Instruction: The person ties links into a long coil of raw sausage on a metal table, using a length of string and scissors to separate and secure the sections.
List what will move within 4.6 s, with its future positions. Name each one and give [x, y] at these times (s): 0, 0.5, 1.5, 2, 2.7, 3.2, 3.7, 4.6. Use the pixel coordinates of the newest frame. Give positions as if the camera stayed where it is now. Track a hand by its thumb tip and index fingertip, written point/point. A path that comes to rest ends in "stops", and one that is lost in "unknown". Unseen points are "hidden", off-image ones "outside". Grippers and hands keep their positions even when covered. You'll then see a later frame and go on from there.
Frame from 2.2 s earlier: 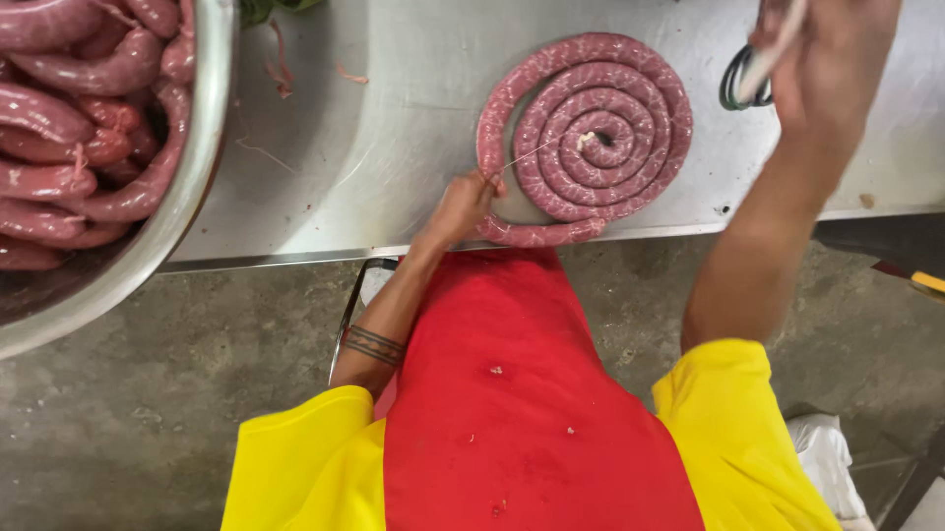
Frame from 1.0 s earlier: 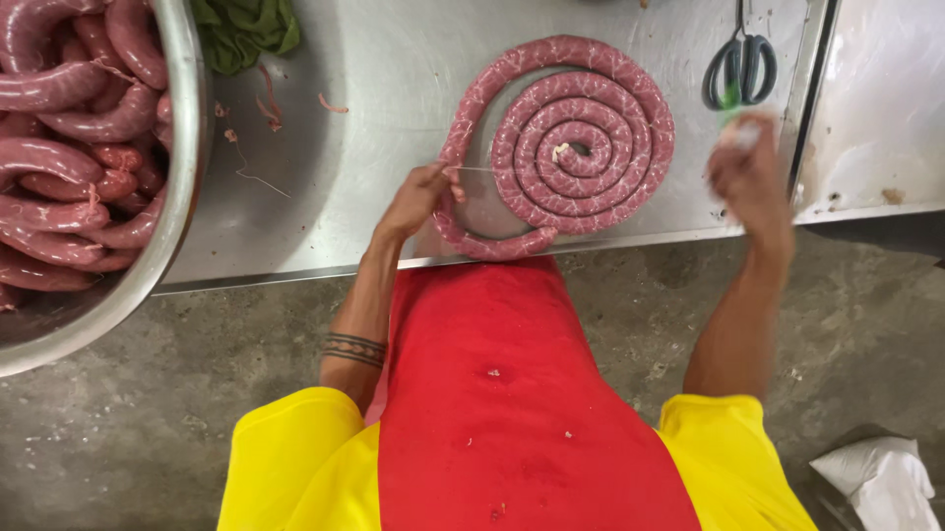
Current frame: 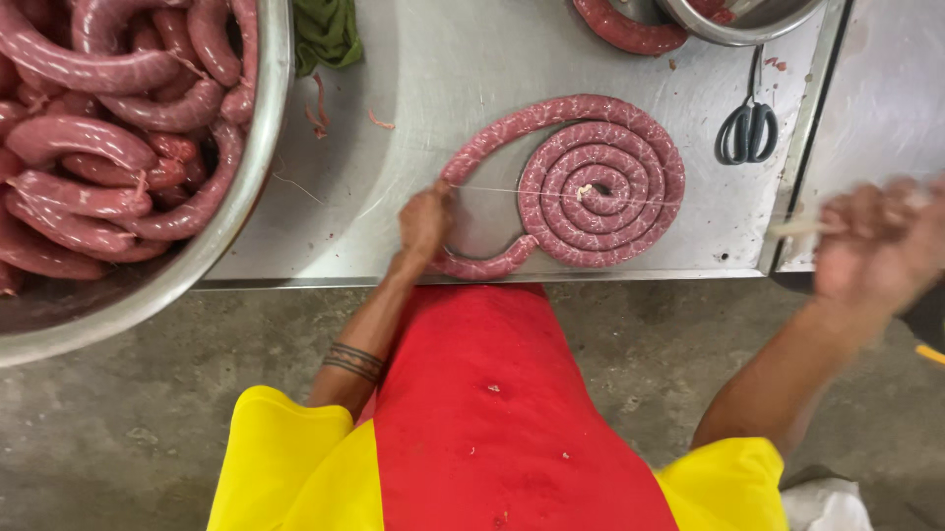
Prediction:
long coiled raw sausage: [582, 189] [582, 189] [574, 197] [567, 202] [492, 157] [454, 138] [429, 146] [453, 169]
green needle wound with white string: [842, 226] [479, 177] [432, 187] [786, 164] [540, 99] [763, 213] [631, 151] [566, 241]
left hand: [441, 204]/[444, 196] [434, 207]/[438, 195] [409, 208]/[410, 200] [430, 224]/[441, 213] [449, 241]/[461, 243] [473, 254]/[467, 223] [506, 267]/[505, 262] [552, 238]/[560, 226]
right hand: [940, 206]/[910, 212] [485, 190]/[461, 170] [433, 202]/[412, 187] [901, 151]/[873, 168] [536, 101]/[535, 83] [755, 193]/[740, 194] [622, 166]/[626, 149] [560, 243]/[563, 220]

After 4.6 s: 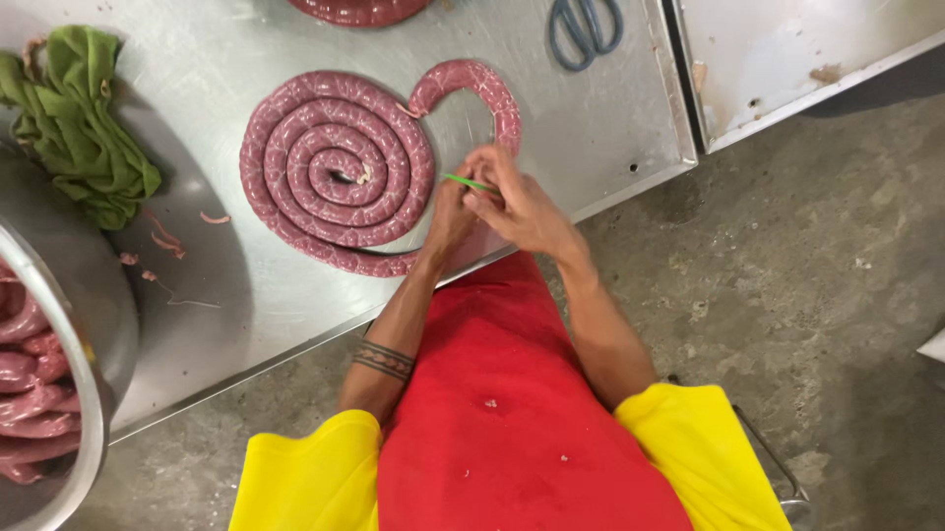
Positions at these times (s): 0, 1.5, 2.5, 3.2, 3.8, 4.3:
long coiled raw sausage: [351, 174] [352, 190] [358, 166] [386, 146] [423, 127] [425, 110]
green needle wound with white string: [484, 187] [604, 271] [846, 183] [574, 146] [443, 290] [324, 152]
left hand: [489, 183]/[491, 166] [499, 182]/[503, 183] [451, 238]/[455, 238] [342, 199]/[358, 211] [387, 226]/[407, 223] [358, 220]/[396, 226]
right hand: [478, 193]/[471, 167] [600, 241]/[606, 226] [904, 156]/[885, 160] [544, 158]/[578, 123] [438, 300]/[438, 286] [324, 106]/[316, 106]

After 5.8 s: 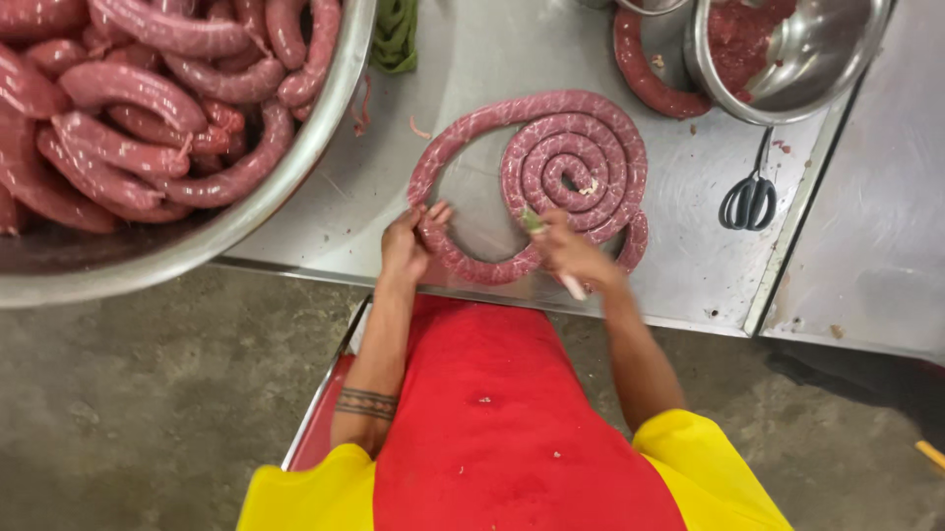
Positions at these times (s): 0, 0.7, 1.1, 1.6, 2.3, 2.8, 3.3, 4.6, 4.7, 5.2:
long coiled raw sausage: [561, 180] [548, 181] [557, 178] [540, 178] [540, 186] [549, 183] [550, 179] [537, 189] stops
green needle wound with white string: [554, 254] [609, 141] [416, 191] [531, 237] [582, 107] [626, 252] [409, 134] [711, 194] [620, 250] [618, 207]
left hand: [423, 214]/[426, 201] [410, 215]/[413, 212] [390, 215]/[398, 211] [408, 218]/[415, 217] [450, 239]/[447, 242] [436, 228]/[446, 233] [411, 240]/[432, 247] [401, 223]/[405, 221] [390, 223]/[399, 224] [407, 237]/[412, 236]
right hand: [534, 223]/[538, 209] [618, 123]/[597, 131] [416, 204]/[400, 188] [520, 192]/[518, 184] [607, 73]/[591, 84] [612, 254]/[610, 250] [393, 110]/[385, 113] [732, 174]/[723, 179] [614, 222]/[614, 219] [643, 184]/[635, 178]

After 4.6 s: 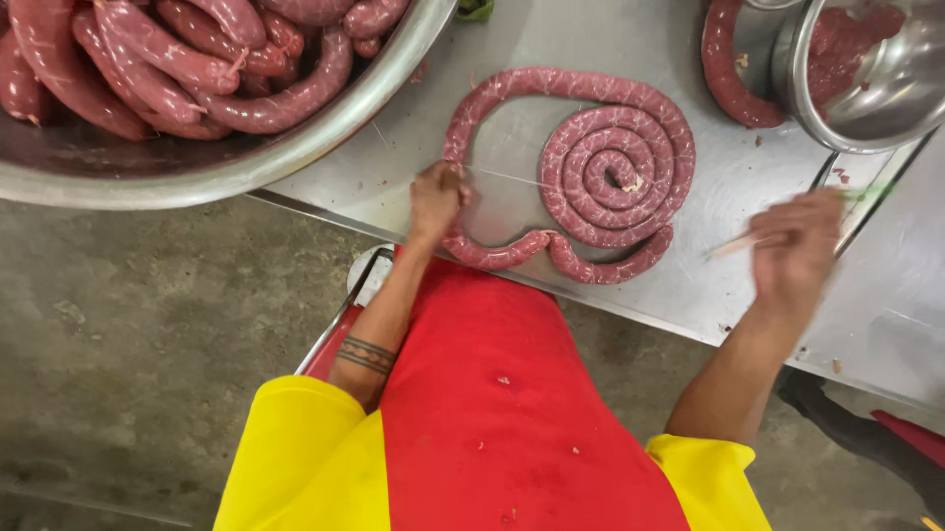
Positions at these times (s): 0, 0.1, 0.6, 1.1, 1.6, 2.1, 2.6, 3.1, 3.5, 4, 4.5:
long coiled raw sausage: [598, 176] [594, 180] [601, 177] [593, 181] [611, 190] [597, 176] [564, 145] [510, 134] [485, 140] [542, 174] [504, 158]
green needle wound with white string: [790, 226] [667, 257] [683, 214] [717, 240] [478, 207] [733, 303] [672, 108] [857, 234] [741, 450] [639, 265] [781, 417]
left hand: [446, 177]/[451, 175] [435, 174]/[444, 177] [450, 193]/[455, 193] [428, 179]/[432, 170] [428, 191]/[432, 187] [481, 184]/[484, 187] [489, 242]/[497, 238] [561, 229]/[549, 210] [570, 247]/[567, 254] [601, 254]/[605, 250] [577, 247]/[582, 249]
right hand: [820, 210]/[807, 213] [669, 228]/[669, 225] [718, 198]/[711, 189] [708, 238]/[716, 199] [470, 208]/[459, 192] [751, 287]/[739, 281] [653, 123]/[668, 99] [899, 232]/[880, 217] [756, 449]/[746, 435] [617, 268]/[622, 246] [791, 411]/[780, 403]

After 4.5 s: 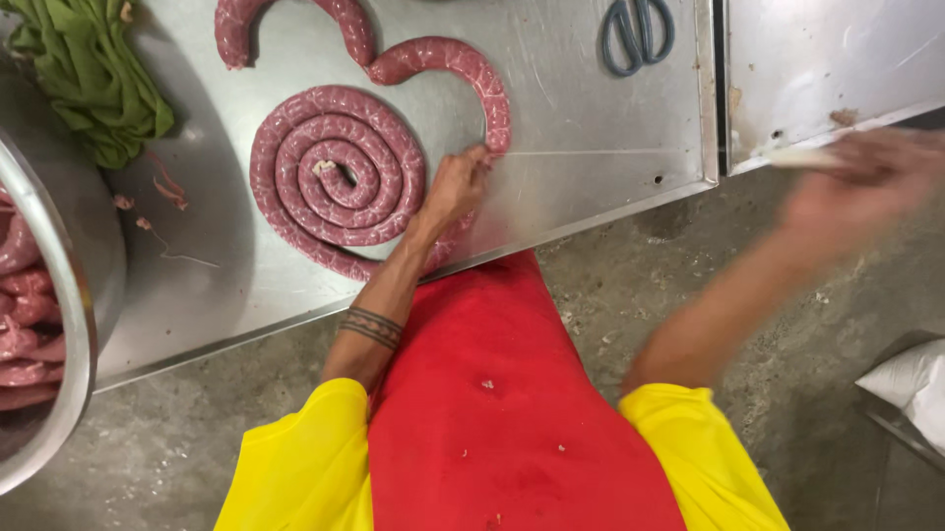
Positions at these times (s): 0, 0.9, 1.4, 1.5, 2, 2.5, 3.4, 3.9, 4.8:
long coiled raw sausage: [350, 167] [354, 167] [347, 172] [345, 175] [357, 176] [363, 173] [403, 105] stops
green needle wound with white string: [842, 159] [566, 155] [572, 160] [528, 147] [745, 241] [848, 173] [504, 238] [450, 223] [324, 188]
left hand: [486, 167]/[493, 164] [508, 165]/[513, 164] [480, 145]/[485, 152] [488, 152]/[489, 157] [509, 176]/[512, 168] [460, 206]/[468, 185] [378, 196]/[399, 196] [383, 207]/[406, 205] [339, 198]/[344, 199]
right hand: [848, 144]/[832, 142] [575, 163]/[574, 142] [553, 164]/[557, 148] [501, 154]/[494, 135] [769, 208]/[770, 221] [883, 143]/[879, 129] [496, 238]/[494, 224] unknown

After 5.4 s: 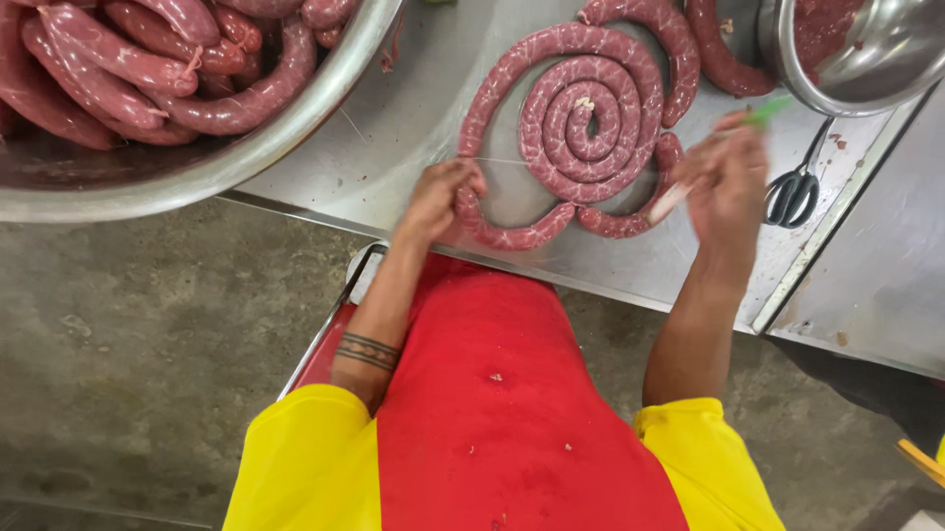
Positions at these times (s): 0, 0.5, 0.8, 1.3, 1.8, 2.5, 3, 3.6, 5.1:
long coiled raw sausage: [582, 127] [576, 126] [564, 138] [567, 131] [556, 139] [553, 134] [529, 125] [433, 156] [445, 159]
green needle wound with white string: [715, 162] [443, 170] [672, 116] [433, 167] [527, 191] [622, 96] [602, 119] [710, 219] [598, 238]
left hand: [468, 169]/[475, 171] [434, 174]/[441, 159] [443, 169]/[444, 174] [420, 171]/[420, 166] [420, 162]/[432, 161] [464, 171]/[469, 168] [492, 226]/[501, 231] [525, 224]/[523, 204] [549, 199]/[547, 202]
right hand: [747, 137]/[721, 137] [440, 166]/[430, 156] [646, 110]/[636, 107] [429, 171]/[414, 154] [519, 165]/[521, 144] [652, 66]/[634, 72] [581, 100]/[589, 81] [703, 201]/[690, 207] [585, 242]/[597, 231]

